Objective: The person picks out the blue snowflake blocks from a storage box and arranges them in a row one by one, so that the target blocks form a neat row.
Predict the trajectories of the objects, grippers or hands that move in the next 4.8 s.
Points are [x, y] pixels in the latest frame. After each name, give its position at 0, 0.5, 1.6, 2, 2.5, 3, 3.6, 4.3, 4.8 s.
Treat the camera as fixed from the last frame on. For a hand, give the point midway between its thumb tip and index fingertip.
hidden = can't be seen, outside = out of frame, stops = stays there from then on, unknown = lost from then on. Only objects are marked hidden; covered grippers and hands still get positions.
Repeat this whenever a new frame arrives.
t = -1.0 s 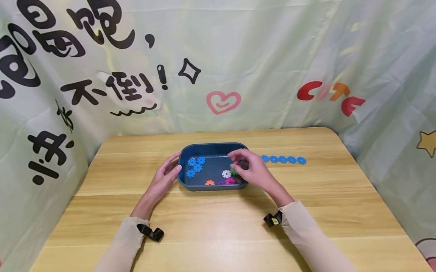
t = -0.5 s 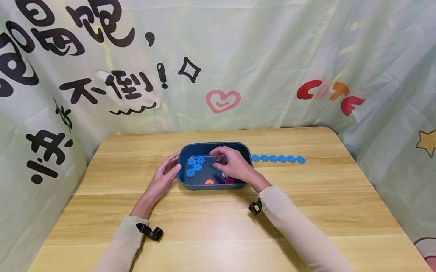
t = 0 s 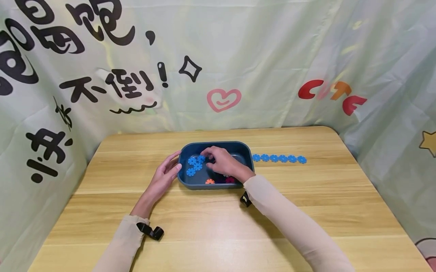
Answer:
blue snowflake block: [200, 159] [201, 159] [209, 165] [213, 161] [218, 155] [225, 151] [235, 150] [254, 152] [268, 150]
right hand: [207, 160] [204, 160] [213, 165] [216, 160] [220, 154] [227, 150] [237, 150] [257, 152] [270, 150]

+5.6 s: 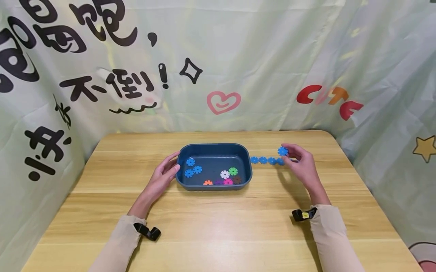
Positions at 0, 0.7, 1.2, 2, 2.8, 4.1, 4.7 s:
blue snowflake block: [283, 151] [299, 152] [308, 154] [310, 162] [309, 163] hidden [309, 164]
right hand: [288, 151] [304, 152] [313, 154] [315, 162] [314, 164] [293, 148] [272, 150]

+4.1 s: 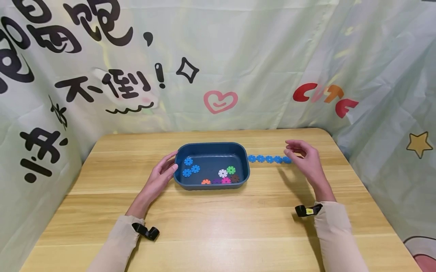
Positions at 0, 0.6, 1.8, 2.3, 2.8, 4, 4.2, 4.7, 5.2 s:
blue snowflake block: [196, 168] [196, 168] [196, 168] [196, 168] [196, 168] [199, 166] [200, 161] [205, 155] [211, 151]
right hand: [290, 146] [269, 149] [220, 159] [206, 162] [199, 167] [202, 165] [203, 159] [207, 154] [213, 151]

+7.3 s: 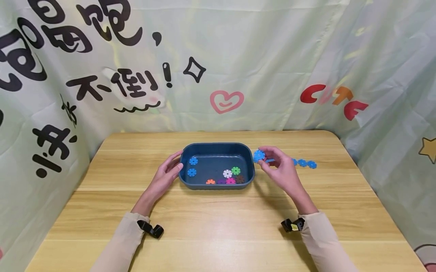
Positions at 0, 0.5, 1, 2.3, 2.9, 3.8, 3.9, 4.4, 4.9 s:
blue snowflake block: [259, 155] [276, 150] [287, 148] [314, 151] [324, 156] [323, 164] stops
right hand: [263, 156] [280, 150] [291, 149] [320, 151] [329, 156] [328, 164] [328, 164] [328, 165] [328, 158]

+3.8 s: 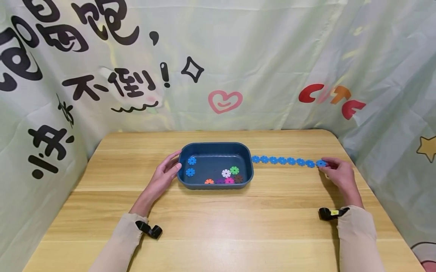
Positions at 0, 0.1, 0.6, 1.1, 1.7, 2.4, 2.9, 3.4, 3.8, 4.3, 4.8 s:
right hand: [326, 163] [326, 164] [326, 164] [326, 158] [310, 148] [278, 152] [257, 156] [231, 159] [217, 159] [202, 163] [195, 167]

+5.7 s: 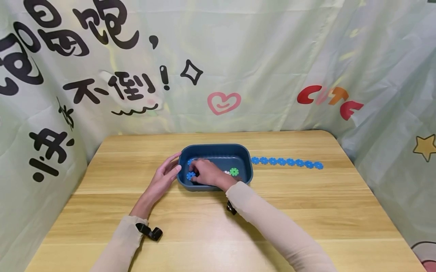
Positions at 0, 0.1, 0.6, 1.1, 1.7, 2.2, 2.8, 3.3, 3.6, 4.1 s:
blue snowflake block: [191, 176] [191, 175] [194, 173] [197, 164] [206, 160] [216, 159] [230, 156] [241, 157] [247, 156] [259, 155]
right hand: [193, 176] [193, 175] [197, 171] [201, 164] [209, 159] [220, 157] [234, 157] [245, 157] [252, 157] [265, 157]

